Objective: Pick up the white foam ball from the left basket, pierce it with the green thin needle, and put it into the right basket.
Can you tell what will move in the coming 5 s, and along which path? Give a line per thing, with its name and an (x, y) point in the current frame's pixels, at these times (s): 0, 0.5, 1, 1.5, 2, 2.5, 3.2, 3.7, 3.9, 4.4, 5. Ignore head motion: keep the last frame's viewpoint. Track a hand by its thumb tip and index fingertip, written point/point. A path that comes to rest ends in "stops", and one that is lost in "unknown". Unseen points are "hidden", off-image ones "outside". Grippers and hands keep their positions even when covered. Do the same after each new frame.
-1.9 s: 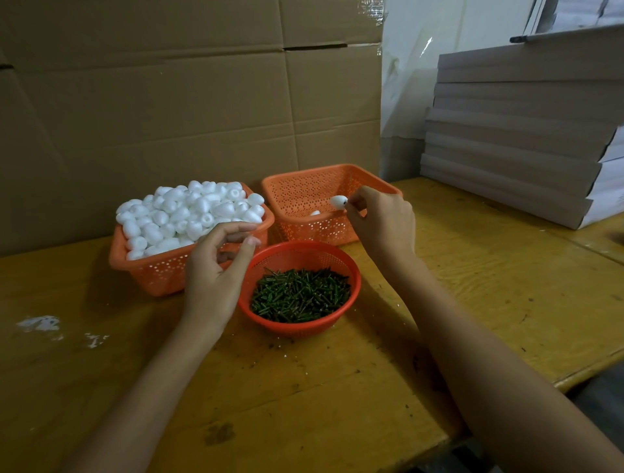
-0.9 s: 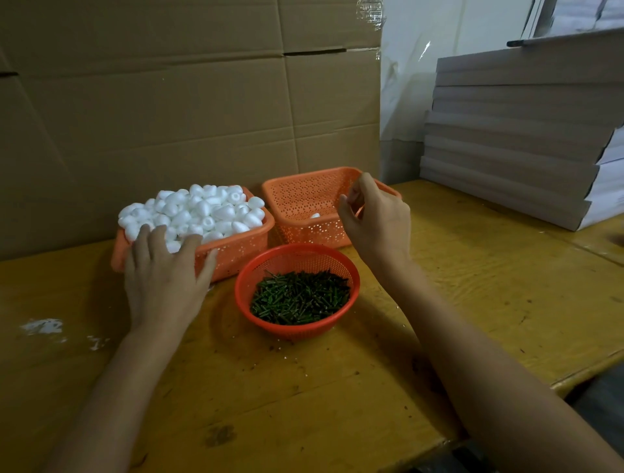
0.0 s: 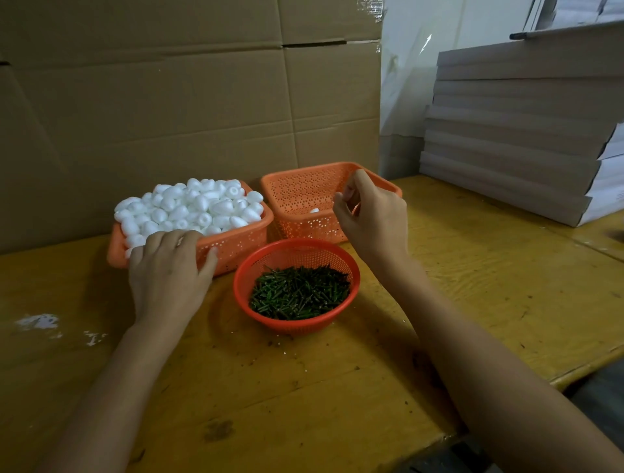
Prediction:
white foam ball: hidden hidden (194, 211) (253, 245) (257, 244) (253, 247) (244, 248) (251, 254) (250, 252) (253, 252) (258, 248)
thin green needle: hidden hidden hidden hidden hidden (275, 265) (279, 249) (282, 250) (285, 250) (286, 247) (283, 242)
left hand: (213, 251)/(192, 245) (212, 252)/(191, 239) (197, 231)/(193, 230) (239, 250)/(248, 233) (245, 251)/(257, 228) (245, 252)/(251, 242) (251, 253)/(234, 246) (256, 259)/(254, 242) (255, 256)/(253, 241) (260, 256)/(256, 238) (262, 252)/(261, 233)
right hand: (342, 192)/(348, 196) (340, 193)/(347, 196) (337, 194)/(345, 197) (286, 285)/(286, 272) (292, 282)/(284, 280) (283, 254)/(284, 255) (291, 244)/(288, 242) (293, 247)/(278, 246) (285, 253)/(281, 249) (289, 249)/(277, 236) (288, 241)/(284, 235)

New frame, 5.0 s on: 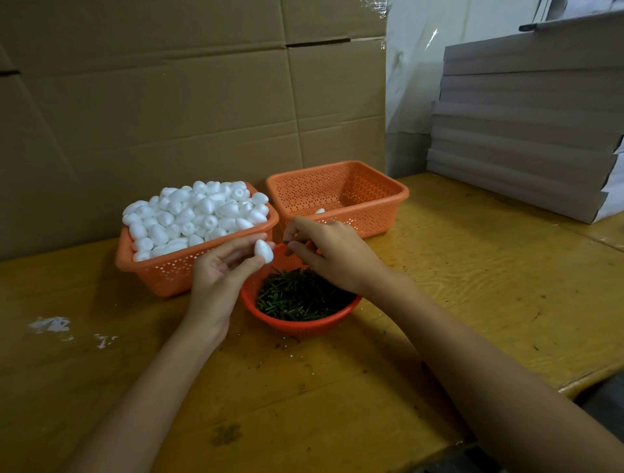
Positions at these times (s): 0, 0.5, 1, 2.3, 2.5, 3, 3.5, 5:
white foam ball: (263, 251) (258, 249) (255, 247) stops

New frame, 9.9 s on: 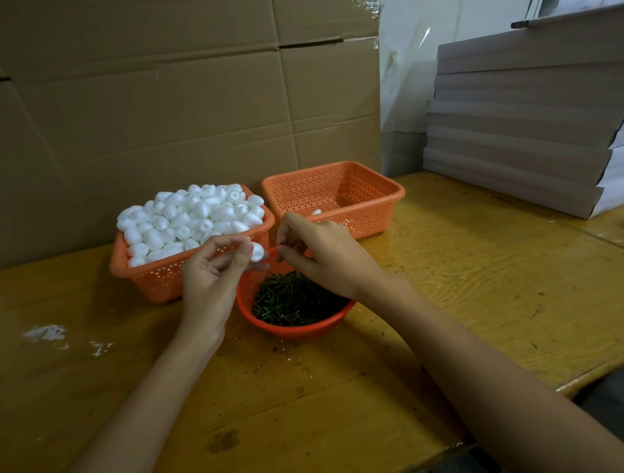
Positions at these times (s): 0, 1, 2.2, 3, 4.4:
left hand: (252, 243)/(250, 239) (251, 241)/(245, 242) (262, 247)/(251, 246) (260, 249)/(249, 247) (266, 252)/(256, 232)
right hand: (283, 248)/(285, 242) (270, 252)/(278, 245) (277, 250)/(277, 244) (277, 251)/(279, 247) (270, 260)/(283, 259)

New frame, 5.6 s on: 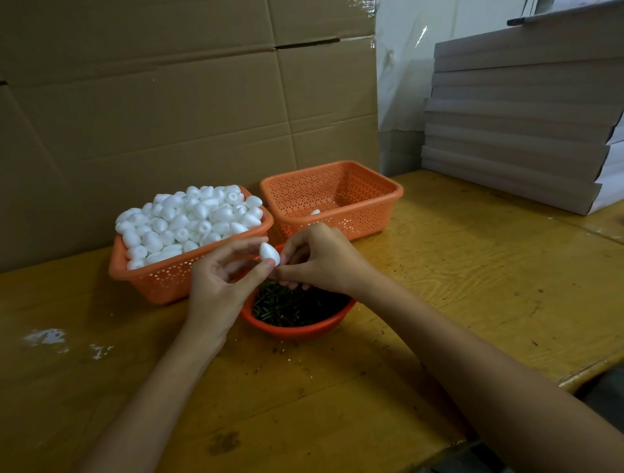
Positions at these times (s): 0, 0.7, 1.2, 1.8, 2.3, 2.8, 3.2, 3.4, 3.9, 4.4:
white foam ball: (269, 255) (263, 250) (261, 247) (338, 187) (342, 198) hidden hidden hidden hidden hidden
thin green needle: (276, 266) (277, 255) (276, 251) (347, 193) (349, 199) hidden hidden hidden hidden hidden
left hand: (272, 260)/(267, 236) (265, 259)/(260, 239) (263, 252)/(257, 231) (232, 240)/(247, 238) (231, 239)/(248, 239) (230, 240)/(248, 239) (200, 242)/(195, 224) (190, 246)/(173, 233) (207, 254)/(191, 247) (217, 257)/(202, 249)
right hand: (277, 271)/(284, 270) (276, 259)/(283, 258) (278, 253)/(281, 255) (349, 193)/(349, 190) (352, 196)/(352, 193) (358, 184)/(365, 177) (337, 197)/(341, 195) stops

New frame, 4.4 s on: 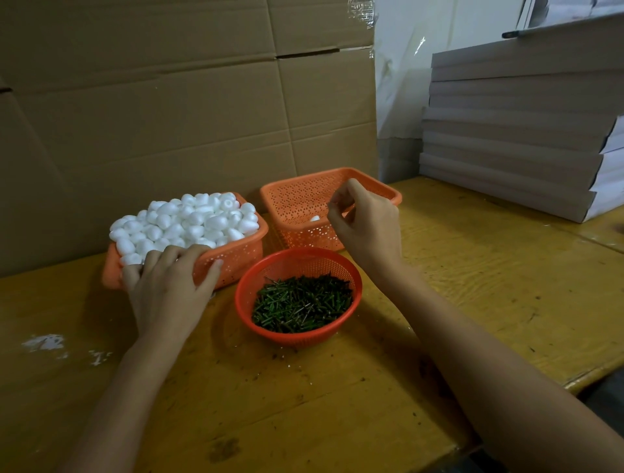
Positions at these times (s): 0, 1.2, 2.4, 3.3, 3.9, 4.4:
white foam ball: hidden hidden hidden (185, 242) (240, 259) (253, 255)
left hand: (217, 263)/(203, 255) (214, 265)/(195, 262) (210, 253)/(199, 260) (190, 243)/(185, 233) (249, 268)/(249, 251) (261, 259)/(261, 238)
right hand: (332, 204)/(337, 202) (338, 200)/(341, 200) (335, 199)/(338, 200) (337, 197)/(340, 198) (285, 305)/(284, 298) (290, 307)/(282, 303)

